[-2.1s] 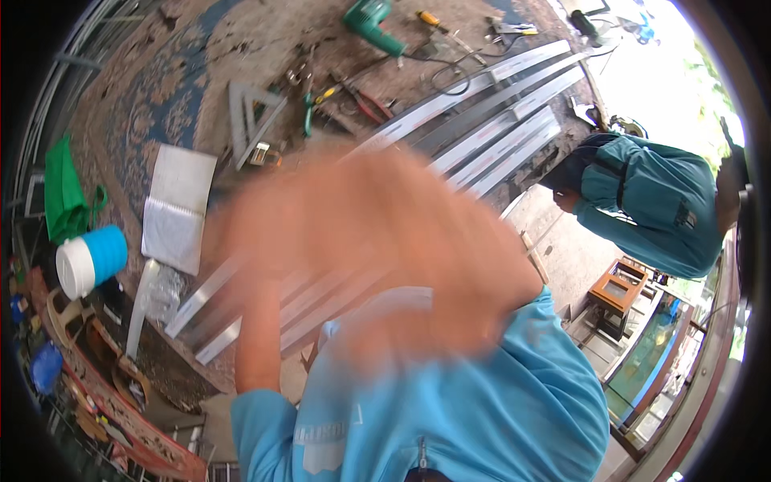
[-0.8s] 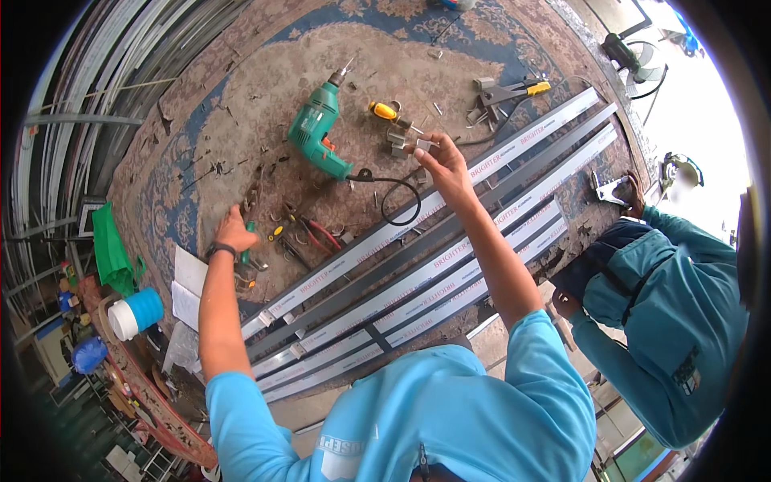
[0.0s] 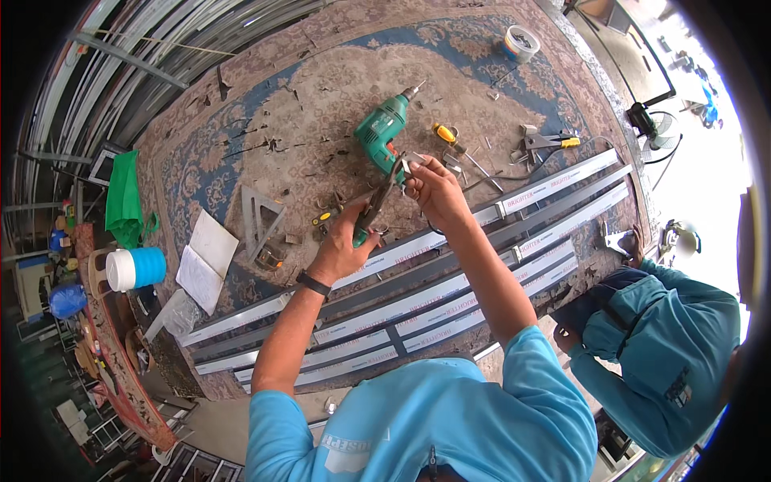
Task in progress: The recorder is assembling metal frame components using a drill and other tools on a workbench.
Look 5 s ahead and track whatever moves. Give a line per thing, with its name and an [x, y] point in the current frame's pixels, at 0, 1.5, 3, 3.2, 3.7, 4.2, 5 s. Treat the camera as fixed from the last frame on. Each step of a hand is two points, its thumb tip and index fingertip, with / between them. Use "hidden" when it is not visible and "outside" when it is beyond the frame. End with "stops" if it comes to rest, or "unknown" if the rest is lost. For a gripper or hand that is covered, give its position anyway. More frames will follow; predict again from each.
green-handled tin snips: [377, 201] [375, 214] [318, 198] [309, 175] [322, 164] [335, 159] [324, 205]
small aluminum angle bracket: [411, 160] [416, 172] [347, 149] [333, 128] [343, 122] [353, 119] [334, 141]
left hand: [379, 232]/[372, 202] [360, 244]/[358, 212] [324, 224]/[317, 201] [320, 195]/[310, 175] [328, 186]/[320, 169] [334, 182]/[326, 166] [327, 248]/[336, 213]
right hand: [416, 165]/[416, 162] [414, 176]/[413, 188] [345, 154]/[346, 159] [335, 142]/[337, 137] [348, 139]/[341, 130] [360, 150]/[352, 134] [333, 141]/[323, 142]

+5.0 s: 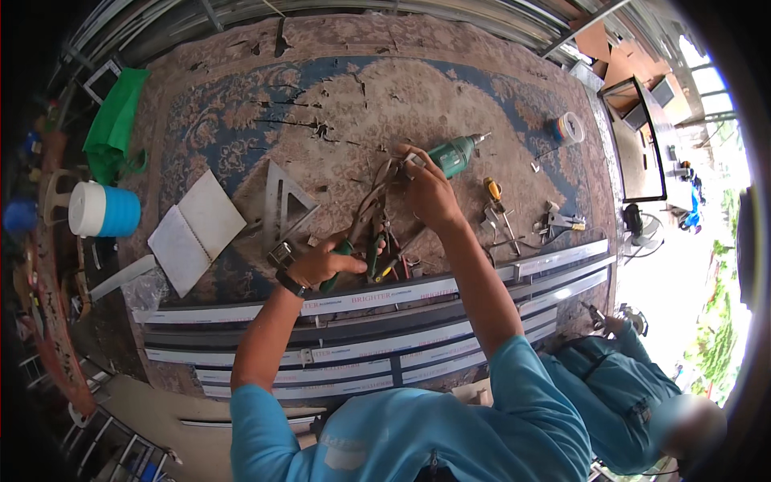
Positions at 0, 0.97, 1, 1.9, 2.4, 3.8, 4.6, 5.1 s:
green corded electric drill: [451, 157] [451, 157] [451, 157] [451, 157] [451, 157] [418, 137] [474, 426] [492, 424]
green-handled tin snips: [369, 219] [365, 185] [372, 188] [377, 199] stops
small aluminum angle bracket: [413, 160] [423, 179] [421, 185] [408, 353] [402, 351] hidden [446, 371] [443, 368]
left hand: [362, 267]/[379, 231] [384, 207]/[367, 189] [400, 203]/[385, 182] [363, 302]/[355, 298] [345, 364]/[337, 362] [402, 144]/[407, 145] [437, 436]/[461, 398] [459, 431]/[480, 397]
right hand: [413, 160]/[400, 156] [433, 176]/[420, 173] [435, 182]/[421, 177] [407, 352]/[414, 350] [404, 358]/[411, 352] [395, 419]/[403, 413] [444, 380]/[444, 374] [443, 373]/[448, 369]

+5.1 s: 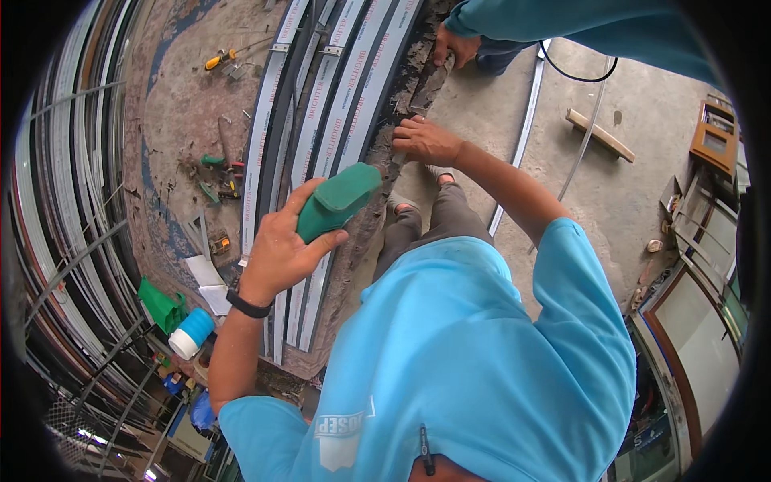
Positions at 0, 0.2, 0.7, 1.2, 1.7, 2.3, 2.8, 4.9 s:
green corded electric drill: [337, 201] [350, 193] [360, 182] [358, 178] [362, 180] [366, 181] [364, 173] [376, 182]
left hand: [345, 236]/[324, 180] [356, 227]/[336, 173] [359, 215]/[343, 166] [360, 208]/[345, 158] [367, 208]/[343, 165] [369, 205]/[346, 165] [363, 204]/[347, 157] [375, 209]/[359, 163]
right hand: [409, 159]/[399, 152] [409, 162]/[398, 155] [404, 162]/[396, 157] [404, 163]/[394, 156] [404, 161]/[394, 156] [403, 161]/[393, 157] [403, 160]/[395, 157] [388, 157]/[401, 153]

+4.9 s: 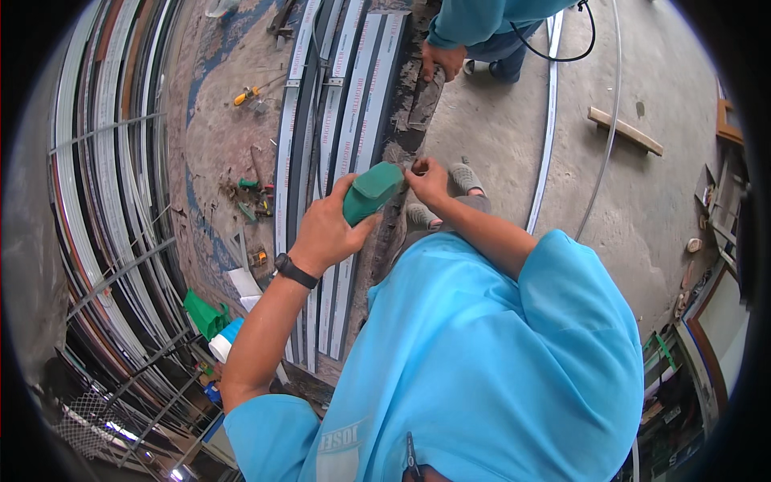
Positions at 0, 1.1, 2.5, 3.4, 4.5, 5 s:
green corded electric drill: [371, 193] [259, 169] [188, 286] [218, 192] [299, 315] [307, 323]
small aluminum angle bracket: [408, 170] [431, 164] [339, 225] [330, 233] stops
left hand: [376, 218]/[360, 178] [259, 182]/[265, 167] [165, 313]/[158, 276] [216, 203]/[226, 182] [320, 323]/[318, 312] [323, 328]/[325, 314]
right hand: [404, 173]/[417, 169] [434, 159]/[443, 159] [368, 217]/[348, 215] [327, 133]/[321, 121] [317, 206]/[315, 200] [307, 96]/[310, 99]

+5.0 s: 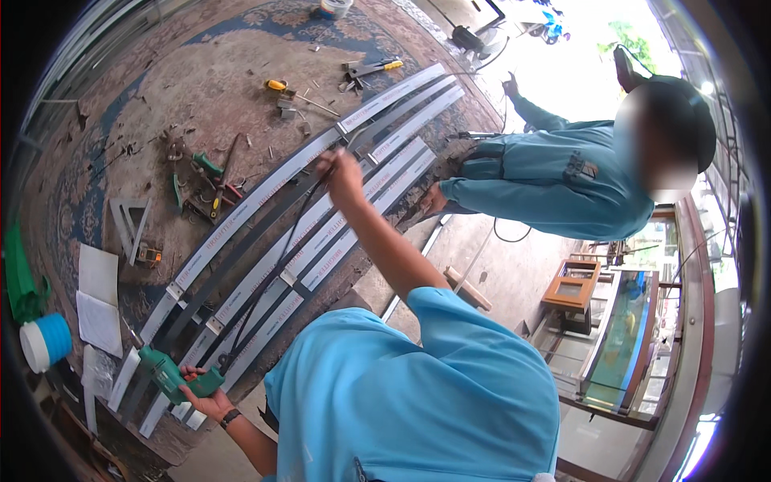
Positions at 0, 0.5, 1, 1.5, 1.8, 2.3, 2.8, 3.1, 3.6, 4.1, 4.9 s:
small aluminum angle bracket: hidden hidden hidden [172, 205] [182, 200] [302, 267] [289, 273] [291, 268] [291, 259] [299, 257] [297, 262]
left hand: [181, 385]/[182, 368] [179, 392]/[189, 379] [191, 392]/[190, 403] [256, 331]/[244, 324] [289, 299]/[277, 282] [296, 288]/[283, 271] [284, 293]/[270, 273] [294, 288]/[279, 267] [293, 287]/[279, 268] [295, 282]/[282, 265] [289, 284]/[282, 276]
right hand: [339, 148]/[332, 150] [316, 231]/[322, 219] [212, 188]/[218, 169] [180, 213]/[183, 201] [191, 201]/[199, 190] [306, 277]/[302, 254] [287, 291]/[284, 266] [291, 283]/[289, 261] [296, 273]/[296, 256] [300, 267]/[304, 252] [300, 274]/[302, 259]

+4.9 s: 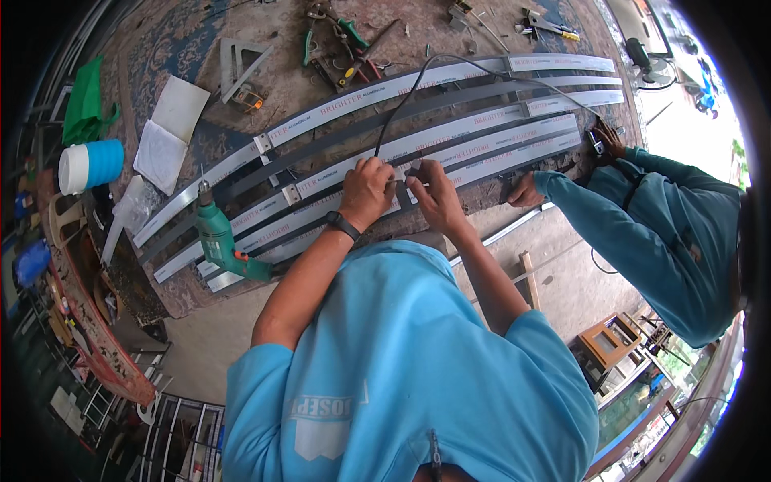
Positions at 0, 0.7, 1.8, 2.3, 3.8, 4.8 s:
left hand: [393, 187]/[391, 175] [396, 191]/[398, 176] [393, 191]/[398, 164] [391, 188]/[399, 167] [368, 217]/[366, 185] [400, 196]/[389, 175]
right hand: [413, 182]/[421, 169] [420, 187]/[428, 176] [396, 187]/[411, 165] [397, 189]/[400, 183] [395, 188]/[403, 184] [409, 193]/[401, 176]

